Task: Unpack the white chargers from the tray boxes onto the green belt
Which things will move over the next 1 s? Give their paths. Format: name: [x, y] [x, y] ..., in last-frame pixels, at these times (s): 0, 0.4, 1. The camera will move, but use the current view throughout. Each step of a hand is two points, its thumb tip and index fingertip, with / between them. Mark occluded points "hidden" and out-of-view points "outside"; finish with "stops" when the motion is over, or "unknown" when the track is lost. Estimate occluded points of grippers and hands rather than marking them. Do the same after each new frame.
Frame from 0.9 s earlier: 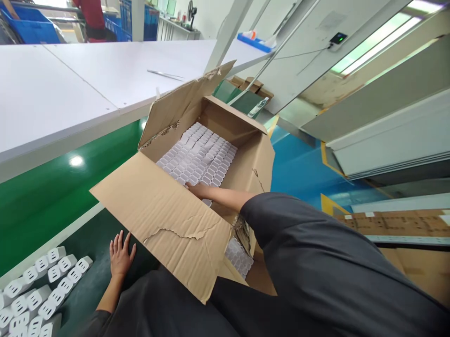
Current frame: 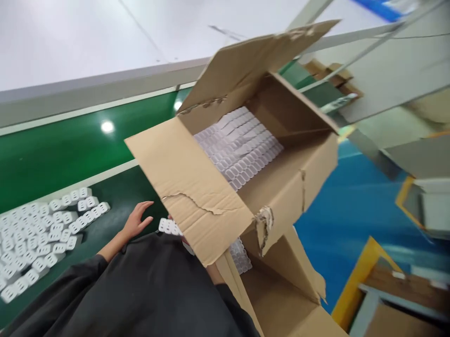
second row of white chargers: [163, 213] [137, 225] [109, 233]
left hand: [150, 217]/[151, 204] [138, 233]/[133, 215] [110, 240]/[106, 229]

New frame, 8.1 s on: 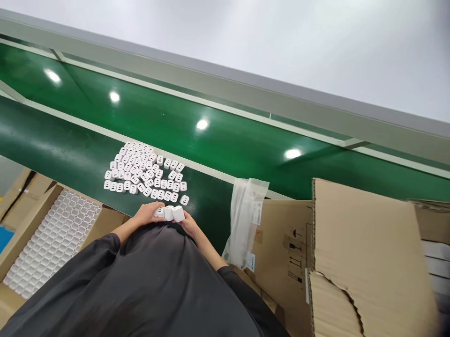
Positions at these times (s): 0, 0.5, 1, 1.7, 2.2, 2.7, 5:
third row of white chargers: [169, 213] [162, 212] [157, 207] [152, 208] [152, 208] [153, 201] [149, 194]
left hand: [165, 219]/[165, 206] [157, 216]/[158, 205] [153, 211]/[155, 198] [150, 207]/[151, 197] [151, 220]/[153, 211] [160, 208]/[165, 201] [210, 229]/[215, 226]
right hand: [173, 218]/[172, 209] [167, 216]/[164, 208] [162, 212]/[162, 202] [177, 220]/[173, 204] [165, 218]/[164, 208] [170, 212]/[167, 201] outside

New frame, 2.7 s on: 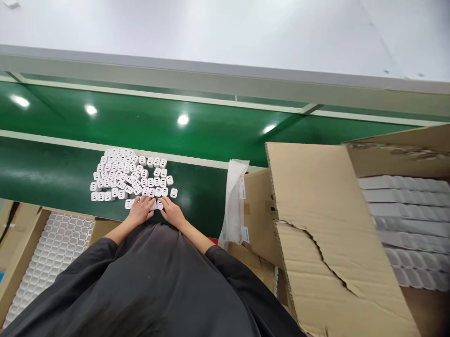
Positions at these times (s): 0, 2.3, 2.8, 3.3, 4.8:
fourth row of white chargers: hidden outside [255, 231] [177, 217] [163, 208]
left hand: [152, 208]/[156, 200] [204, 216]/[208, 212] [205, 226]/[210, 216] [173, 225]/[175, 209] [158, 214]/[160, 203]
right hand: [163, 210]/[158, 200] outside unknown

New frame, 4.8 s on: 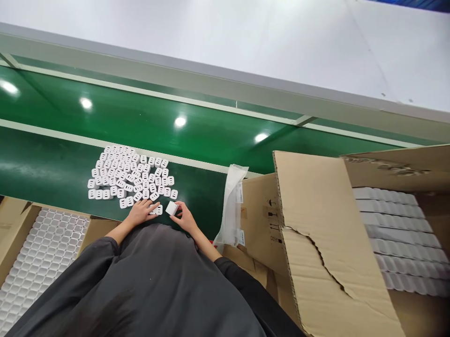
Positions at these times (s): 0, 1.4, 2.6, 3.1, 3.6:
fourth row of white chargers: [161, 209] [153, 204] stops
fifth row of white chargers: hidden hidden hidden [191, 223] [176, 223]
left hand: [157, 214]/[159, 203] [201, 221]/[205, 218] [209, 224]/[214, 217] [188, 231]/[191, 213] [175, 228]/[177, 215]

